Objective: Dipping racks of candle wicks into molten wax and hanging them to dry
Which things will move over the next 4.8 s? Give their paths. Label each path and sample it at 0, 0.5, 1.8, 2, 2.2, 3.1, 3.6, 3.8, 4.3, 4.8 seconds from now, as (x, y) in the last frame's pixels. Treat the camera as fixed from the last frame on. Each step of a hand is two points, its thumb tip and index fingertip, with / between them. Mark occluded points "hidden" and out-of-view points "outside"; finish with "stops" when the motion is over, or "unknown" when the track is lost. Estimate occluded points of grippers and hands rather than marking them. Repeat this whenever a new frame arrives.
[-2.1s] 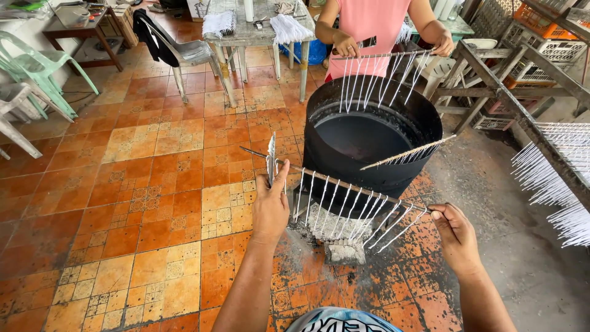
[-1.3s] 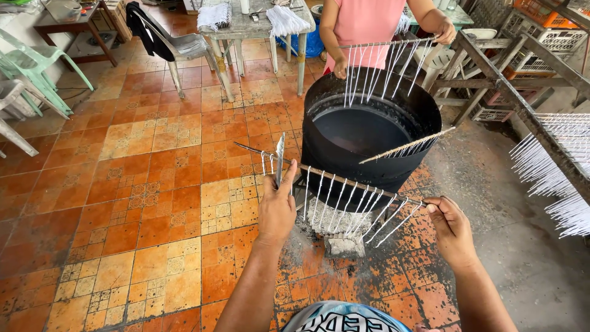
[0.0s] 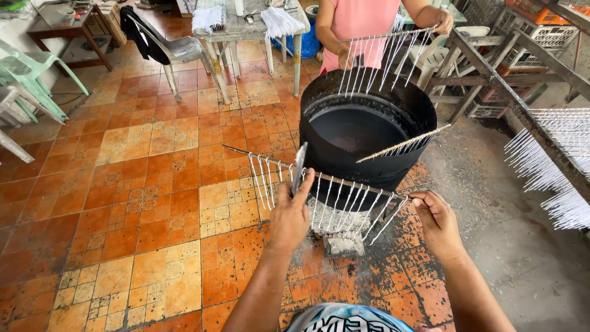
wax-coated knife: (299, 169) (304, 168) (334, 169) (338, 168) (348, 168) (321, 215) (309, 234) (283, 220) (287, 168) (371, 158)
wooden stick with hanging white wicks: (321, 175) (321, 176) (311, 167) (309, 165) (310, 164) (316, 130) (317, 123) (321, 126) (346, 149) (357, 162)
left hand: (302, 202)/(311, 167) (305, 201)/(317, 166) (329, 202)/(344, 171) (331, 203)/(349, 172) (338, 201)/(359, 175) (324, 223)/(328, 193) (298, 257)/(308, 226) (282, 241)/(285, 218) (300, 190)/(309, 165) (355, 189)/(383, 165)
right hand: (420, 197)/(409, 199) (420, 197)/(409, 199) (406, 186)/(397, 188) (406, 186)/(398, 188) (405, 185)/(397, 186) (414, 152)/(406, 154) (413, 147)/(405, 150) (418, 150)/(410, 154) (437, 184)/(431, 184) (450, 213)/(444, 212)

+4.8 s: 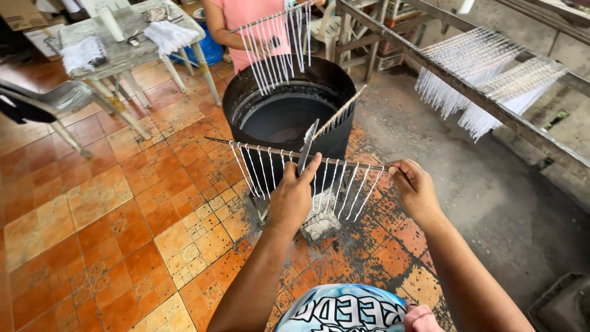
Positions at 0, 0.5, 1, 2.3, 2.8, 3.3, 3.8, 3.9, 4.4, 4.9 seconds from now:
wax-coated knife: (307, 148) (355, 135) (353, 103) (512, 8) outside (517, 78) (501, 92) (499, 93) (498, 91) (495, 89)
wooden stick with hanging white wicks: (297, 155) (341, 151) (454, 168) (576, 92) outside (562, 108) (528, 106) (526, 107) (522, 106) (521, 104)
left hand: (305, 182)/(320, 151) (353, 176)/(368, 145) (361, 130)/(365, 112) (513, 42)/(513, 41) (576, 17)/(571, 19) (528, 100)/(526, 98) (513, 109)/(511, 106) (511, 109)/(510, 107) (509, 107)/(508, 105) (506, 106)/(505, 103)
right hand: (393, 168)/(388, 170) (448, 180)/(439, 182) outside outside outside outside (571, 83)/(579, 82) (568, 82)/(576, 81) (564, 80)/(569, 78) (566, 81)/(568, 78)

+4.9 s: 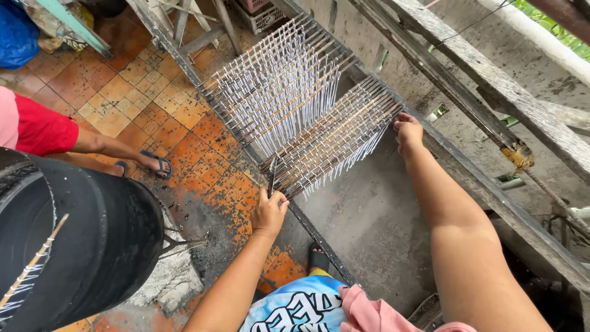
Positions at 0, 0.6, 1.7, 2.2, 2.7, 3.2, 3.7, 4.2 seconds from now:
wax-coated knife: (272, 176) (229, 204) outside outside outside outside outside outside
wooden stick with hanging white wicks: (32, 263) (32, 263) (32, 263) (32, 263) (16, 285) outside outside outside
left hand: (288, 204)/(283, 203) (250, 226)/(247, 221) outside outside outside outside outside outside
right hand: (395, 122)/(401, 113) (400, 126)/(412, 123) outside (55, 216)/(72, 216) (44, 215)/(53, 215) outside outside outside

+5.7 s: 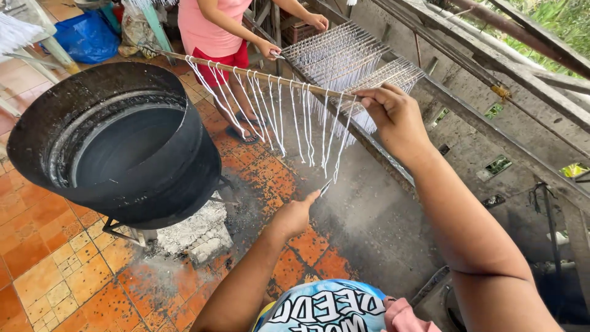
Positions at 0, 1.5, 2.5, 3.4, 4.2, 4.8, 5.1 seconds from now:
wax-coated knife: (323, 190) (322, 161) (264, 167) (279, 147) (240, 188) (237, 172) (253, 183)
wooden stick with hanging white wicks: (258, 75) (249, 85) (245, 104) (244, 129) (235, 116) (224, 123) (227, 129)
left hand: (302, 214)/(316, 193) (337, 159)/(326, 164) (283, 173)/(287, 161) (288, 157)/(286, 134) (255, 176)/(257, 171) (245, 178)/(242, 179) (257, 196)/(249, 194)
right hand: (362, 100)/(356, 96) (348, 110)/(340, 106) (355, 123)/(347, 119) (351, 137)/(344, 134) (350, 128)/(342, 125) (340, 133)/(331, 128) (341, 136)/(332, 131)

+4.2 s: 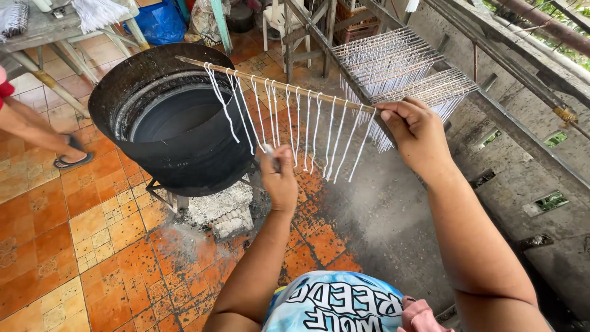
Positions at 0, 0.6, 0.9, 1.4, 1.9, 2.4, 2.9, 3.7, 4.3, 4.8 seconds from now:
wax-coated knife: (272, 159) (271, 143) (284, 159) (283, 135) (283, 182) (279, 191) hidden hidden (246, 204) (221, 224)
wooden stick with hanging white wicks: (279, 85) (269, 88) (271, 95) (276, 98) (283, 117) (272, 120) (251, 137) (244, 147) (243, 150) (247, 139)
left hand: (287, 150)/(289, 145) (278, 150)/(275, 151) (285, 171)/(279, 169) (279, 164)/(277, 156) (285, 204)/(287, 197) (280, 207)/(280, 200) (266, 214)/(264, 205) (234, 205)/(244, 195) (240, 213)/(243, 212) (220, 228)/(222, 230)
right hand: (385, 112)/(378, 108) (375, 113)/(366, 107) (374, 118)/(367, 112) (375, 119)/(367, 115) (377, 129)/(368, 124) (365, 136)/(357, 132) (323, 155)/(318, 154) (297, 161)/(294, 159) (297, 167)/(294, 163) (303, 156)/(299, 153)

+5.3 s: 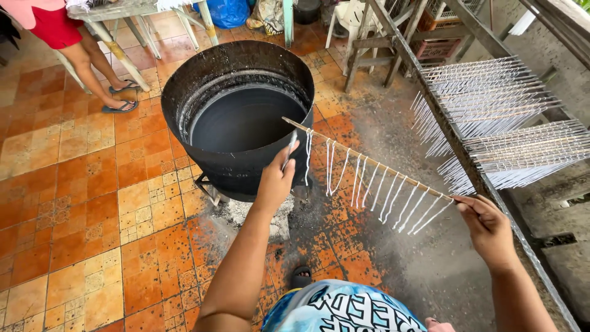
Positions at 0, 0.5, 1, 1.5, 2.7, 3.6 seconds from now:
wax-coated knife: (289, 151) (319, 136) (298, 132) (271, 172) (289, 189) (286, 178)
wooden stick with hanging white wicks: (367, 159) (387, 166) (380, 172) (346, 176) (332, 171) (329, 166)
left hand: (290, 163)/(297, 145) (318, 150)/(328, 132) (304, 156)/(304, 143) (274, 188)/(272, 179) (283, 200)/(285, 198) (282, 184)/(285, 177)
right hand: (460, 206)/(453, 200) (492, 220)/(484, 211) (473, 223)/(467, 214) (410, 214)/(405, 209) (393, 207)/(388, 202) (390, 203)/(384, 199)

